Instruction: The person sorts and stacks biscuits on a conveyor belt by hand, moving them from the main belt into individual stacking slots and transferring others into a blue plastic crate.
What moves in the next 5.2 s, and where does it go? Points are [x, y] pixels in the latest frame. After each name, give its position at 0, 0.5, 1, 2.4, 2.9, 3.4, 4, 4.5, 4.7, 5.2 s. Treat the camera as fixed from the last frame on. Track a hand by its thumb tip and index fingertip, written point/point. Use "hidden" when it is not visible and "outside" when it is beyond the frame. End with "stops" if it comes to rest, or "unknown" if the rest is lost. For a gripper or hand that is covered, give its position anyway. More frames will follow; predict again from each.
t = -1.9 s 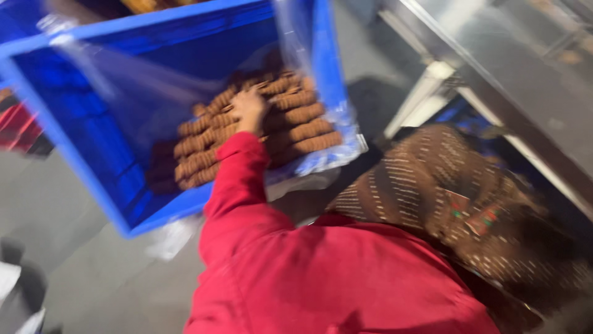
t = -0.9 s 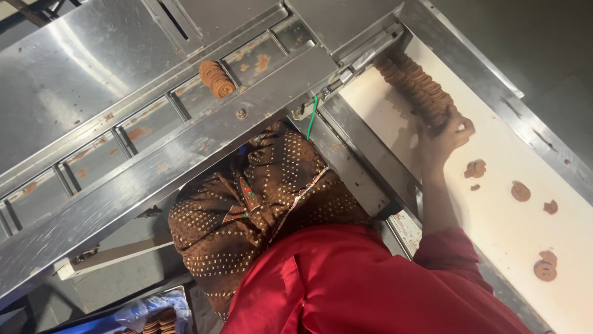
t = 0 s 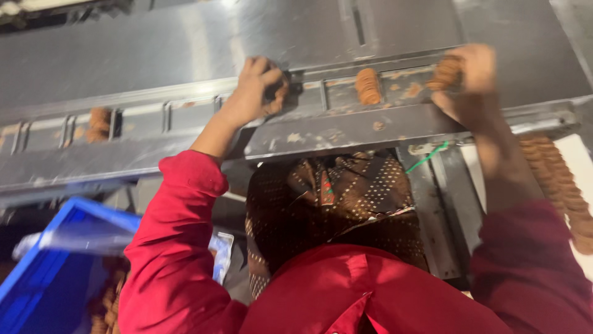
stack of brown biscuits: [276, 93] [294, 98] [298, 109] stops
stack of brown biscuits: [447, 72] [408, 95] stops
stack of brown biscuits: hidden hidden [534, 216] [222, 93] [189, 108] [235, 134] stops
stack of brown biscuits: hidden [546, 218] [566, 263] [395, 93] [242, 103] [296, 132] stops
stack of brown biscuits: hidden hidden hidden hidden hidden [566, 240] [540, 265] [533, 283] [485, 238] [138, 126]
stack of brown biscuits: hidden hidden hidden hidden hidden [586, 277] [573, 302] [550, 302] [525, 259] [314, 131]
left hand: [279, 102]/[283, 83] [310, 112]/[319, 81] [514, 191]/[530, 193] [231, 104]/[223, 66] [194, 130]/[189, 92] [388, 158]/[398, 146] [522, 258]/[527, 254] [531, 301]/[552, 280] [479, 264]/[493, 249] [159, 128]/[138, 105]
right hand: [438, 86]/[451, 57] [436, 152]/[443, 127] [526, 256]/[547, 258] [387, 110]/[407, 72] [255, 121]/[235, 89] [493, 238]/[506, 222] [542, 302]/[582, 300] [526, 303]/[555, 293] [496, 268]/[505, 253] [313, 145]/[302, 122]

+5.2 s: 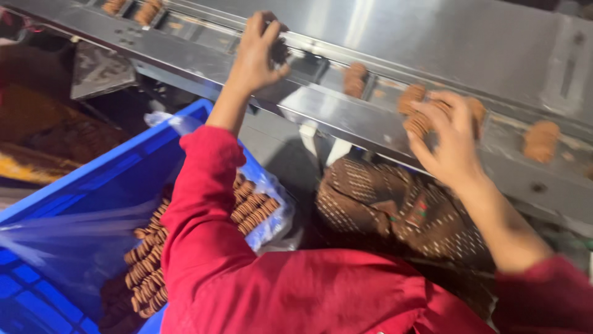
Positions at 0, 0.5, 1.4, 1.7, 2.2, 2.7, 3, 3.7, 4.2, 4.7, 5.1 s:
stack of brown biscuits: [276, 48] [238, 35] hidden hidden hidden hidden hidden hidden hidden hidden hidden
stack of brown biscuits: [426, 119] [330, 69] [334, 59] [334, 59] hidden hidden hidden hidden hidden hidden hidden
stack of brown biscuits: hidden hidden hidden outside outside outside outside [546, 141] [509, 136] [536, 163] [536, 163]
left hand: [284, 61]/[281, 33] [239, 54]/[243, 18] [350, 148]/[340, 135] [527, 269]/[553, 281] outside outside outside [491, 160]/[521, 155] [510, 132]/[531, 121] [548, 145]/[566, 137] outside
right hand: [412, 136]/[417, 108] [322, 87]/[321, 85] outside outside outside outside outside [555, 173]/[565, 153] [554, 175]/[563, 141] outside outside

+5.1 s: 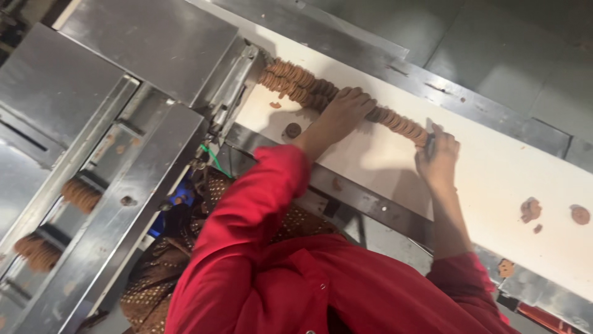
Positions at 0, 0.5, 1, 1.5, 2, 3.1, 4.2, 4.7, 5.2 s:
stack of brown biscuits: [382, 116] [404, 136] [301, 169] [184, 266] [222, 204] [257, 154] [62, 251] stops
stack of brown biscuits: [414, 134] [423, 142] [323, 158] [107, 151] [89, 173] stops
stack of brown biscuits: hidden hidden hidden hidden hidden hidden [397, 112] [412, 128] [387, 126]
stack of brown biscuits: hidden hidden hidden hidden hidden hidden [434, 130] [435, 131] [395, 133]
left hand: [363, 111]/[373, 103] [406, 149]/[412, 125] [303, 175]/[308, 158] [159, 278]/[169, 260] [199, 206]/[215, 195] [253, 150]/[260, 137] [379, 105]/[388, 94] [402, 133]/[408, 120] [407, 131]/[402, 110]
right hand: [419, 149]/[435, 123] [404, 153]/[421, 128] [321, 169]/[310, 157] [127, 159]/[75, 139] [351, 147]/[365, 128] [263, 178]/[270, 145] [426, 147]/[437, 123] [419, 146]/[430, 124] [407, 140]/[406, 113]

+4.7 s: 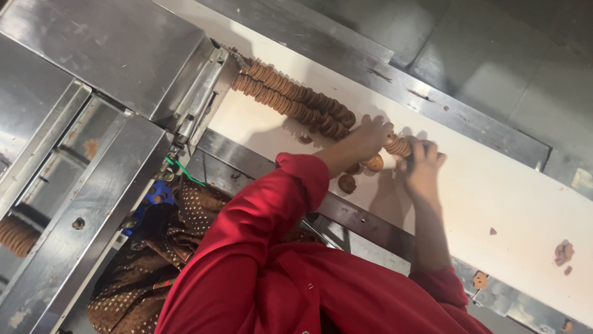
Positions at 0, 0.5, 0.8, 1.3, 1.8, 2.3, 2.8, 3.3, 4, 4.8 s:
stack of brown biscuits: [387, 141] [354, 140] [39, 171] outside [9, 263] [9, 263] hidden hidden hidden hidden
stack of brown biscuits: [404, 148] [354, 150] [70, 211] outside [47, 205] stops
stack of brown biscuits: hidden hidden hidden hidden [391, 162] [426, 170] [414, 163] [407, 158] [414, 162] [342, 161]
left hand: [383, 144]/[390, 131] [382, 144]/[379, 122] [160, 143]/[151, 130] [60, 209]/[54, 179] [143, 177]/[118, 145] [320, 142]/[332, 134] [333, 138]/[343, 125] [316, 165]/[321, 152] [318, 181]/[325, 167] [318, 175]/[327, 152]
right hand: [398, 159]/[409, 138] [381, 154]/[379, 126] [218, 161]/[200, 138] [95, 156]/[47, 137] [394, 180]/[410, 160] [417, 172]/[428, 161] [402, 170]/[415, 159] [407, 162]/[413, 144] [400, 170]/[412, 157] [338, 173]/[337, 152]

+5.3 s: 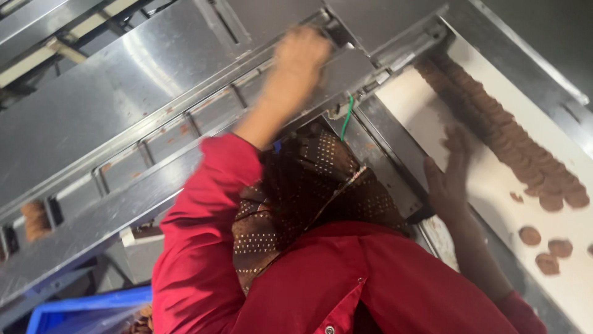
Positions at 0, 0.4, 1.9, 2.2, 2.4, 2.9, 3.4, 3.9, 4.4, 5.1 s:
stack of brown biscuits: [313, 51] [258, 53] hidden [138, 177] [138, 177] [138, 177] hidden hidden hidden hidden
stack of brown biscuits: hidden [539, 168] [532, 161] [561, 130] [538, 109] [237, 100] [200, 93] [209, 128] stops
stack of brown biscuits: hidden hidden hidden hidden hidden [489, 118] [242, 75] [199, 112] [154, 151] [154, 151]
stack of brown biscuits: hidden hidden hidden hidden hidden hidden hidden [486, 136] [514, 159] [537, 195]
stack of brown biscuits: hidden hidden hidden hidden hidden hidden hidden [528, 171] [561, 201] [559, 210]
left hand: [317, 70]/[324, 46] [297, 73]/[291, 46] [537, 186]/[551, 169] [561, 129]/[560, 130] [525, 113]/[531, 107] [249, 118]/[249, 98] [225, 102]/[217, 86] [283, 98]/[278, 91] [479, 159]/[502, 144] [522, 217]/[546, 196]
right hand: [429, 161]/[450, 129] [521, 212]/[558, 203] [565, 206]/[583, 196] [554, 211]/[567, 204] [557, 211]/[576, 210] [484, 124]/[496, 109] [233, 104]/[234, 96] [542, 208]/[551, 191] [548, 222]/[575, 202] [532, 221]/[548, 201]

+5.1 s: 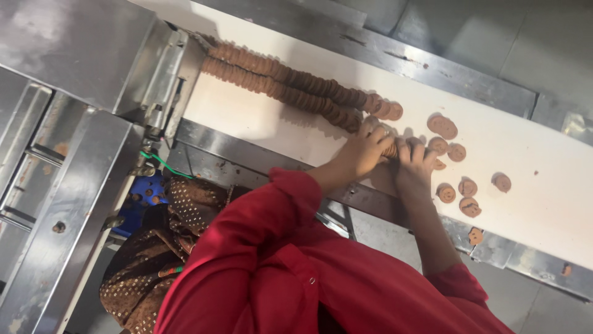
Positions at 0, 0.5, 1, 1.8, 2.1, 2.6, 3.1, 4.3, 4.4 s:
stack of brown biscuits: [378, 144] [201, 163] outside outside outside outside outside hidden hidden
stack of brown biscuits: [398, 150] [234, 172] outside outside outside outside outside hidden hidden
stack of brown biscuits: hidden hidden hidden [325, 119] [343, 118] [355, 136] [87, 141] hidden hidden
stack of brown biscuits: hidden hidden hidden [370, 136] [372, 132] [376, 143] [179, 138] [29, 229] [29, 229]
left hand: [385, 163]/[393, 137] [249, 172]/[248, 146] [60, 211]/[31, 181] [281, 130]/[290, 113] [329, 117]/[340, 104] [371, 160]/[370, 134] [139, 148]/[120, 126] [339, 116]/[347, 97] [363, 122]/[377, 92]
right hand: [397, 162]/[400, 139] [272, 164]/[261, 150] [77, 156]/[51, 162] [375, 161]/[397, 145] [369, 145]/[383, 127] [373, 153]/[378, 134] [202, 144]/[182, 115] [446, 146]/[470, 125] [441, 146]/[463, 125]

